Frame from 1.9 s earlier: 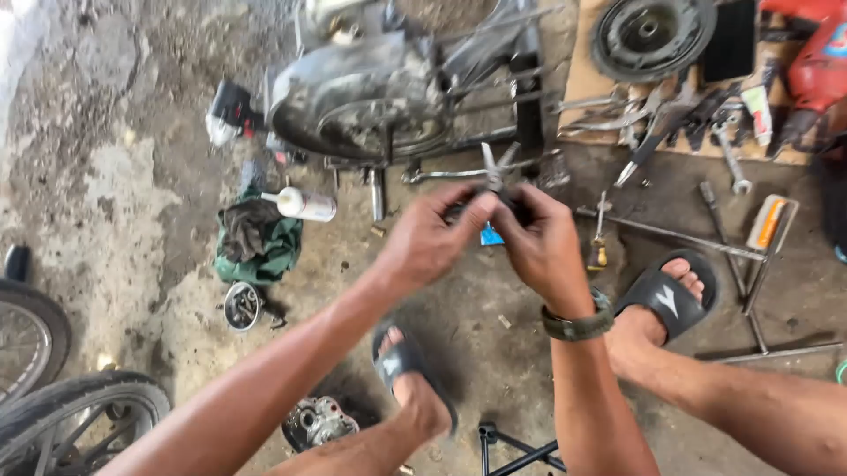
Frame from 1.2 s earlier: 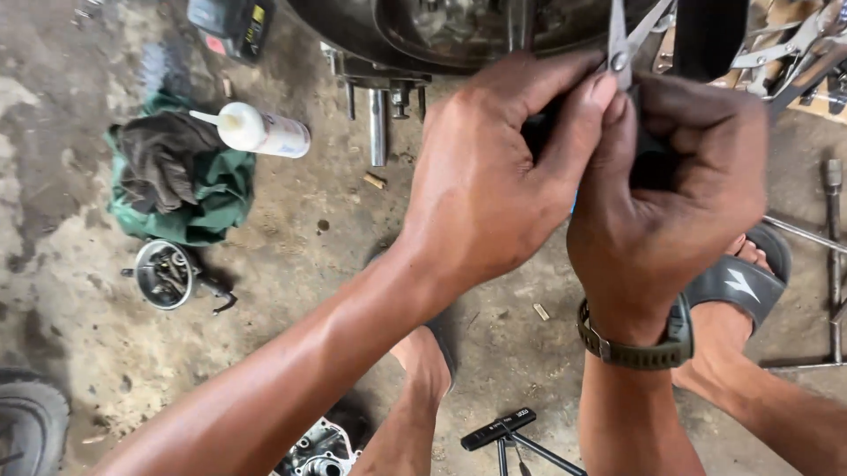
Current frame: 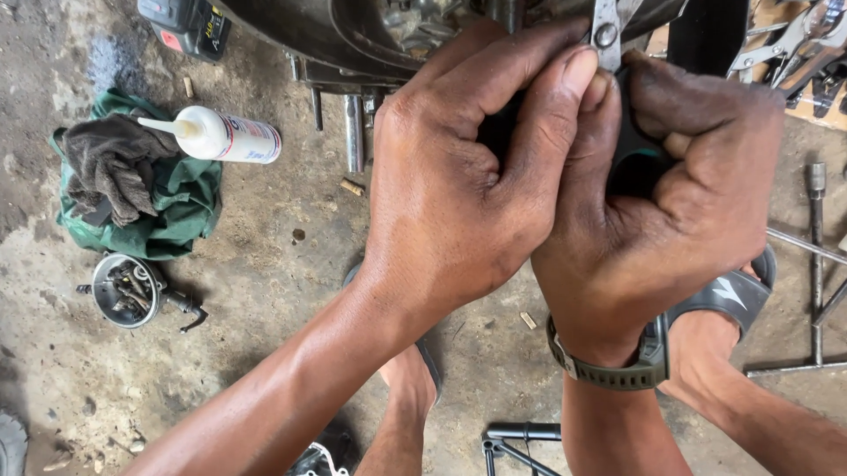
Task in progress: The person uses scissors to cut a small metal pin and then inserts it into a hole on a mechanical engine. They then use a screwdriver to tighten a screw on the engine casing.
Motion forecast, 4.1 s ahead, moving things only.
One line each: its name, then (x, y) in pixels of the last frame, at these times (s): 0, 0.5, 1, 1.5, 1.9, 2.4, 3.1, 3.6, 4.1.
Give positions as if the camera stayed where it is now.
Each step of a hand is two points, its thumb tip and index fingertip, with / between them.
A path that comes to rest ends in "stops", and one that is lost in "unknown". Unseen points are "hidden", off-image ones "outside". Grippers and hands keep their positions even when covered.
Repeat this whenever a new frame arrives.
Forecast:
scissors with black and teal handles: (607, 61) (541, 141) (603, 58) (618, 54) (615, 52) (627, 45) (635, 85) (531, 238) (491, 210)
left hand: (576, 69)/(596, 38) (511, 154)/(530, 114) (566, 64)/(588, 37) (581, 62)/(609, 57) (580, 58)/(601, 36) (593, 55)/(609, 21) (606, 99)/(626, 63) (518, 254)/(525, 224) (471, 218)/(482, 205)
right hand: (611, 73)/(626, 99) (550, 154)/(543, 191) (609, 67)/(625, 94) (630, 22)/(647, 68) (632, 61)/(638, 91) (638, 61)/(654, 88) (639, 96)/(626, 128) (528, 251)/(540, 234) (496, 226)/(512, 213)

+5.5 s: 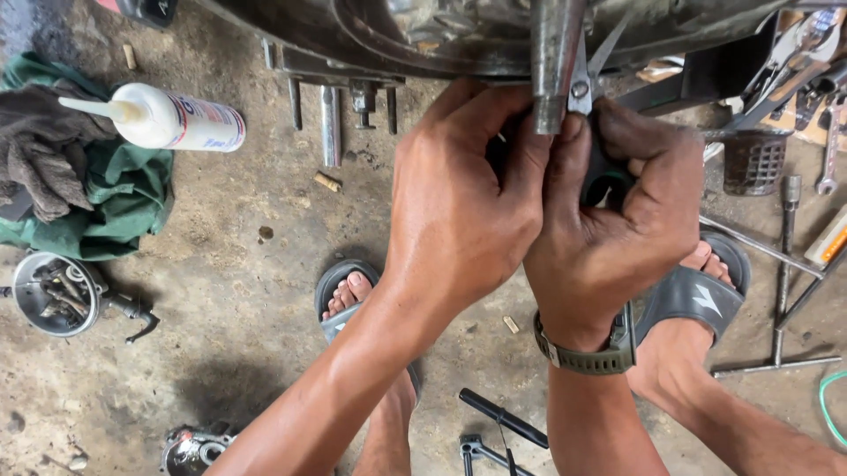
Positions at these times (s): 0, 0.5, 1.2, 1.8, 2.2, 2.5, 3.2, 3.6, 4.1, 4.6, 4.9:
scissors with black and teal handles: (578, 108) (582, 93) (584, 94) (590, 94) (589, 105) (564, 219) (566, 216) (442, 184) (423, 96) (428, 80) (417, 72)
left hand: (549, 116)/(554, 108) (541, 101)/(554, 80) (554, 111)/(553, 91) (577, 122)/(555, 135) (555, 128)/(568, 149) (545, 231)/(545, 243) (554, 231)/(551, 221) (416, 206)/(426, 203) (376, 120)/(395, 118) (363, 78)/(384, 83) outside
right hand: (589, 120)/(603, 121) (586, 103)/(596, 122) (591, 106)/(600, 118) (605, 120)/(604, 125) (594, 113)/(613, 119) (579, 237)/(585, 230) (579, 232)/(574, 222) (460, 213)/(462, 185) (447, 133)/(451, 108) (436, 115)/(447, 90) (433, 100)/(433, 96)

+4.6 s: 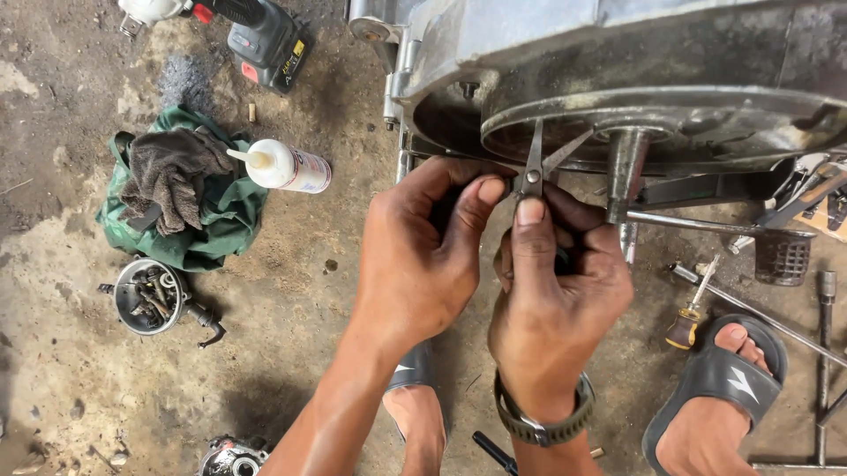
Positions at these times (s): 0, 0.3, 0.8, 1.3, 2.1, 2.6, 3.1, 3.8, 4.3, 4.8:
scissors with black and teal handles: (531, 188) (524, 182) (519, 184) (510, 178) (529, 198) (521, 276) (525, 215) (519, 209) stops
left hand: (494, 185)/(502, 186) (420, 150)/(357, 128) (439, 98)/(441, 106) (435, 114)/(435, 117) (418, 127)/(425, 112) (431, 104)/(410, 15) (463, 110)/outside (463, 163)/(398, 67) (467, 162)/(386, 69) (460, 164)/(387, 71)
right hand: (533, 209)/(537, 191) (534, 201)/(531, 197) (534, 214)/(528, 214) (516, 203)/(512, 206) (538, 207)/(529, 238) (540, 284)/(529, 288) (536, 229)/(537, 221) (502, 220)/(517, 206) (514, 221)/(526, 214) (499, 233)/(527, 214)

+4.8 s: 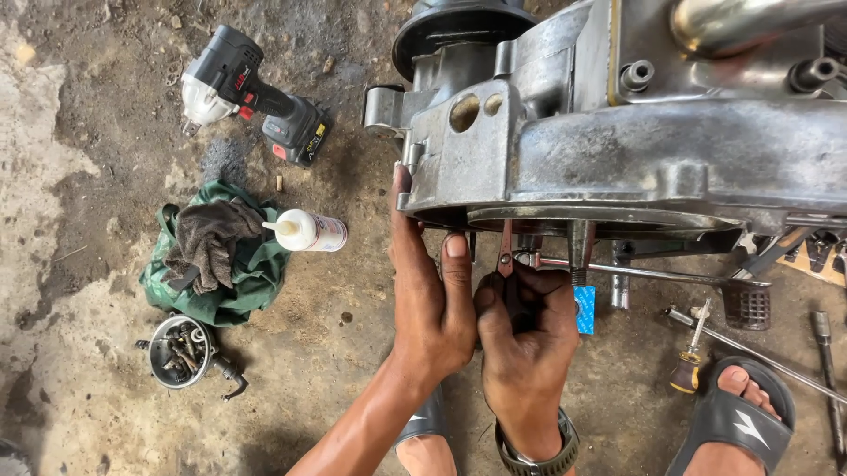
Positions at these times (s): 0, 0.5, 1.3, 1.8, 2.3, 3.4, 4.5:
scissors with black and teal handles: (504, 272) (501, 275) (515, 269) (514, 263) (531, 262) (536, 246) (509, 242)
left hand: (450, 247)/(396, 180) (439, 236)/(411, 171) (478, 302)/(474, 299) (472, 291)/(472, 288) (503, 149)/(517, 83) (391, 173)/(446, 182) (362, 205)/(428, 183)
right hand: (489, 292)/(511, 275) (499, 291)/(502, 272) (533, 291)/(524, 276) (505, 280)/(535, 234) (504, 256)/(529, 267) (498, 246)/(485, 288) (492, 262)/(493, 285)

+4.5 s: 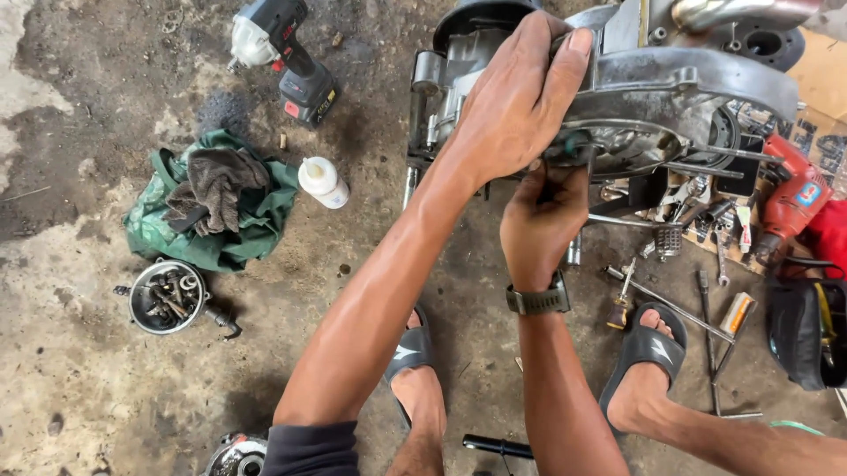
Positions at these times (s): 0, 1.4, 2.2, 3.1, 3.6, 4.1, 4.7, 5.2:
scissors with black and teal handles: (556, 151) (561, 156) (564, 157) (559, 157) (569, 162) (555, 164) (559, 158) (567, 160)
left hand: (580, 49)/(562, 72) (577, 59)/outside (581, 59)/(567, 77) (574, 51)/(551, 84) (575, 51)/(580, 53) (573, 56)/(550, 81) stops
right hand: (541, 166)/(541, 182) (542, 166)/(539, 179) (546, 168)/(550, 188) (542, 171)/(542, 174) (555, 179)/(559, 170) (539, 176)/(536, 180) (541, 165)/(542, 171) (542, 166)/(542, 182)

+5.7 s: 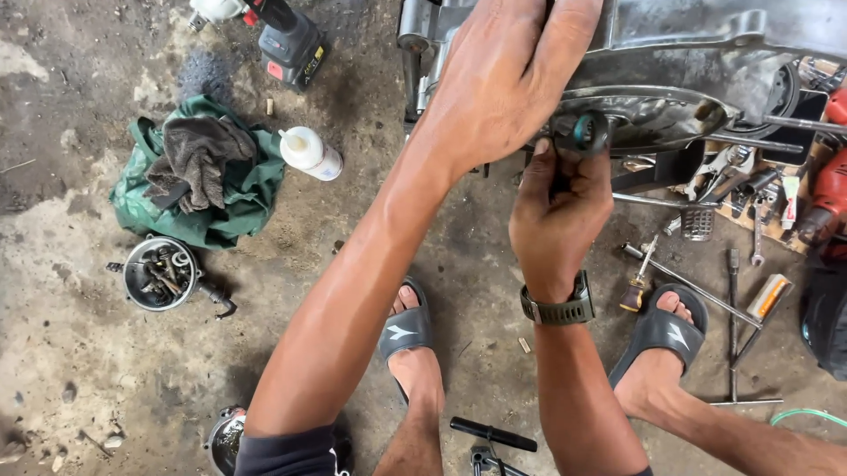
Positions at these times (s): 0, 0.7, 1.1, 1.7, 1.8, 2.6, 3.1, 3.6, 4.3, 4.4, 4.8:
scissors with black and teal handles: (564, 128) (569, 131) (568, 132) (571, 124) (569, 127) (558, 245) (553, 217) (554, 171) (554, 147) (561, 142) (512, 254)
left hand: outside/(553, 37) outside/(582, 1) outside outside outside outside (501, 95)/(506, 109) (472, 85)/(481, 92) outside outside/(566, 2) (541, 17)/(530, 25)
right hand: (545, 145)/(551, 143) (545, 149)/(550, 150) (546, 148)/(549, 144) (545, 143)/(550, 140) (551, 145)/(558, 141) (546, 241)/(556, 237) (540, 211)/(550, 218) (544, 164)/(550, 172) (535, 140)/(544, 142) (541, 138)/(537, 156) (506, 273)/(516, 243)

